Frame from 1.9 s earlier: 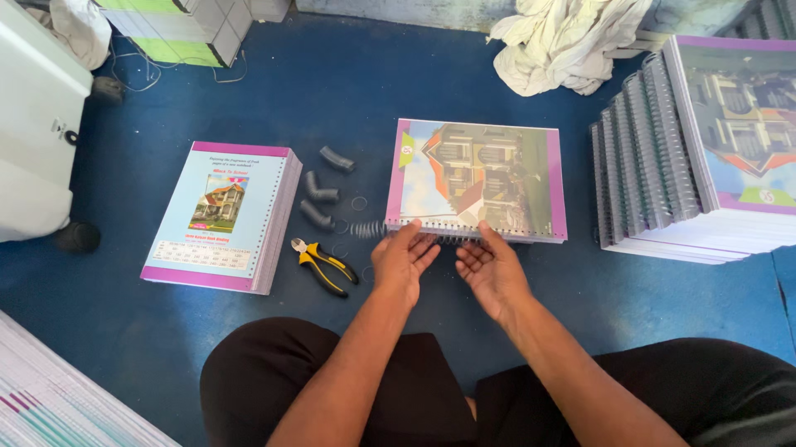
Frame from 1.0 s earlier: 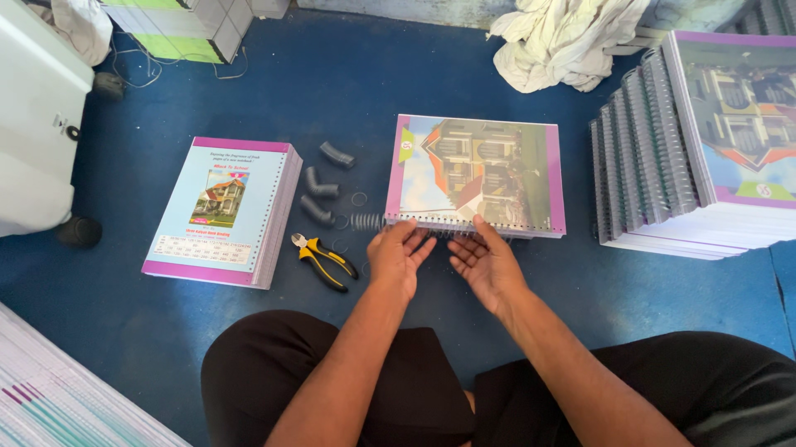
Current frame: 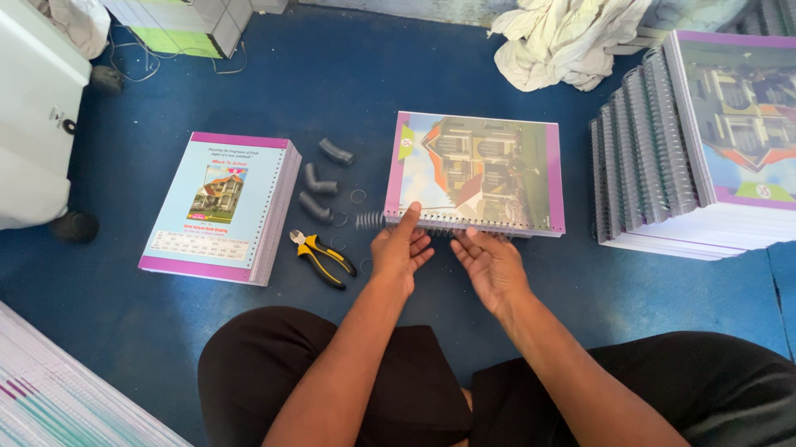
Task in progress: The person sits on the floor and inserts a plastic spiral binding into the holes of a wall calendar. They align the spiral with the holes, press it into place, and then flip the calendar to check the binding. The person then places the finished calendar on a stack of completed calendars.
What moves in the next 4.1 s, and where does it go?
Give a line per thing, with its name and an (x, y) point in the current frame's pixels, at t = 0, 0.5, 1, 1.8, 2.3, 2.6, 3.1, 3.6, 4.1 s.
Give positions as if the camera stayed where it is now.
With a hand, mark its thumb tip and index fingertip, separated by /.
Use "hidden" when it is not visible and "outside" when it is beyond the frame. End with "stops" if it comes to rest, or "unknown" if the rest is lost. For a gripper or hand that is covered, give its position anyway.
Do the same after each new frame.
right hand: (470, 228)/(474, 217) (480, 220)/(475, 232) (518, 220)/(484, 230) (521, 213)/(489, 231) (516, 222)/(492, 226) (514, 215)/(487, 232) (485, 224)/(484, 223) (501, 213)/(480, 226) (517, 212)/(486, 233)

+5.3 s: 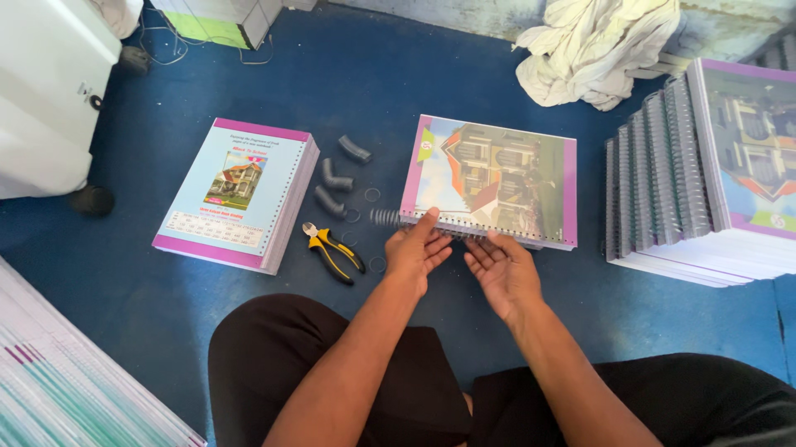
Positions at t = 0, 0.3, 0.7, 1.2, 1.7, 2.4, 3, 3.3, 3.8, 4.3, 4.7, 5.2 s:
right hand: (494, 232)/(487, 229) (492, 235)/(488, 236) (495, 223)/(486, 239) (490, 231)/(485, 234) (492, 231)/(485, 231) (493, 224)/(483, 241) (507, 223)/(487, 238) (528, 227)/(498, 234) (538, 226)/(505, 236) stops

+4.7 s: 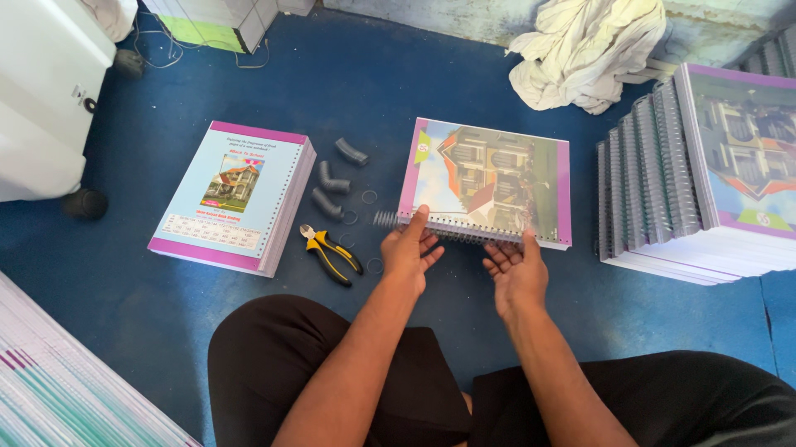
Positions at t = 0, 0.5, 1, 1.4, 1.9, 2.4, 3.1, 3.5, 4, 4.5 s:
left hand: (425, 209)/(424, 221) (429, 224)/(428, 221) (430, 215)/(430, 220) (436, 222)/(433, 222) (430, 214)/(431, 216) (439, 218)/(434, 221) (424, 217)/(427, 218) (426, 220)/(425, 219) (421, 206)/(428, 221) (429, 218)/(427, 219)
right hand: (531, 231)/(508, 234) (535, 226)/(504, 239) (506, 228)/(497, 231) (510, 222)/(489, 231) (492, 223)/(484, 237) (529, 228)/(503, 232) (513, 229)/(502, 228) (520, 218)/(498, 237) (487, 231)/(486, 227) (494, 226)/(484, 230)

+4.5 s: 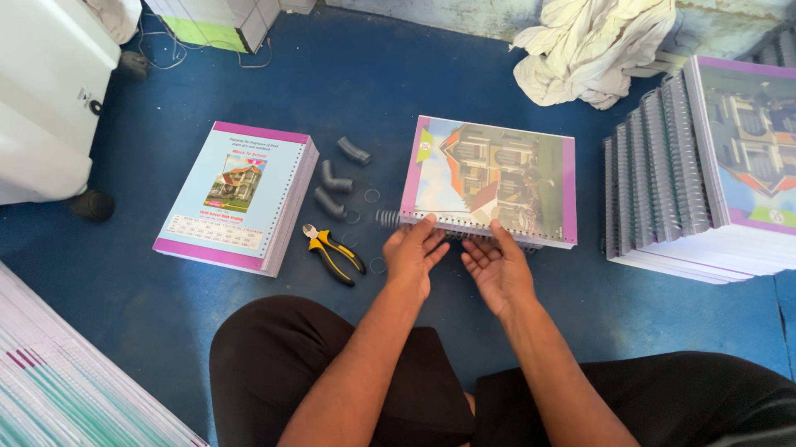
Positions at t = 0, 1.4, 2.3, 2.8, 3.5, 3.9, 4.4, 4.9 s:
right hand: (496, 225)/(486, 229) (499, 226)/(486, 241) (533, 233)/(506, 238) (534, 228)/(510, 246) (547, 228)/(518, 244) (545, 230)/(515, 243) (540, 235)/(517, 240) (532, 234)/(513, 240)

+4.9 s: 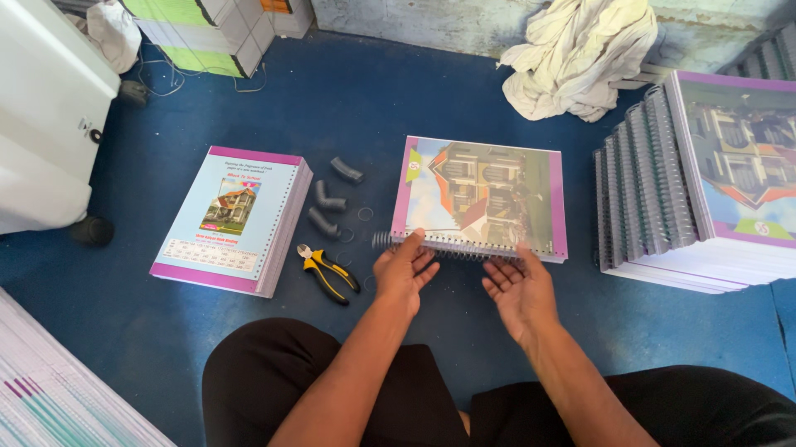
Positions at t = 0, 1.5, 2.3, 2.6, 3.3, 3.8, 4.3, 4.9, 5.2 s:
left hand: (420, 234)/(416, 242) (445, 253)/(443, 247) (427, 239)/(429, 236) (428, 229)/(427, 243) (416, 228)/(414, 241) (418, 237)/(415, 233) (420, 222)/(422, 238) (449, 240)/(446, 246) (429, 231)/(436, 235)
right hand: (522, 247)/(505, 252) (529, 240)/(505, 257) (501, 241)/(488, 252) (481, 252)/(483, 242) (491, 248)/(487, 243) (497, 240)/(492, 252) (503, 243)/(500, 244) (500, 246)/(500, 239) (502, 238)/(498, 249)

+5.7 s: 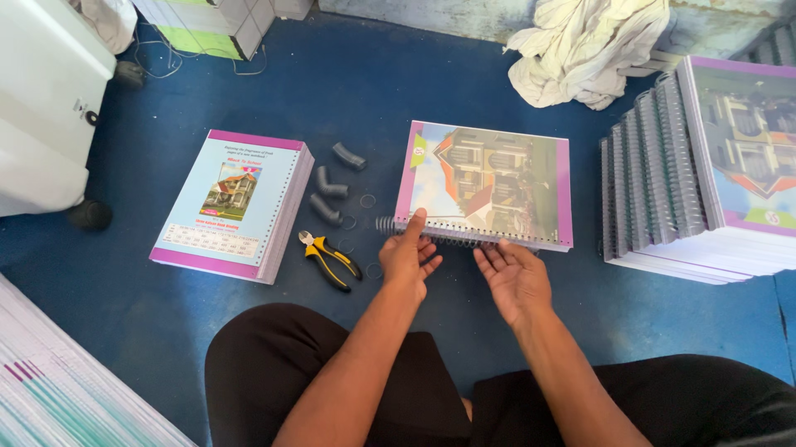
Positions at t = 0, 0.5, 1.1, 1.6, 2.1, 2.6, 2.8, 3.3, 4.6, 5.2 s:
left hand: (421, 215)/(418, 235) (422, 221)/(421, 224) (431, 217)/(428, 231) (454, 237)/(450, 228) (437, 220)/(442, 225) (430, 224)/(431, 225) (428, 221)/(431, 223) (417, 223)/(423, 221) (426, 217)/(421, 232) (433, 219)/(429, 230)
right hand: (504, 240)/(503, 232) (506, 238)/(506, 234) (500, 237)/(499, 230) (504, 231)/(494, 242) (505, 229)/(498, 241) (546, 235)/(517, 239) (545, 231)/(515, 245) (548, 229)/(521, 241) (532, 234)/(524, 234) (530, 228)/(507, 234)

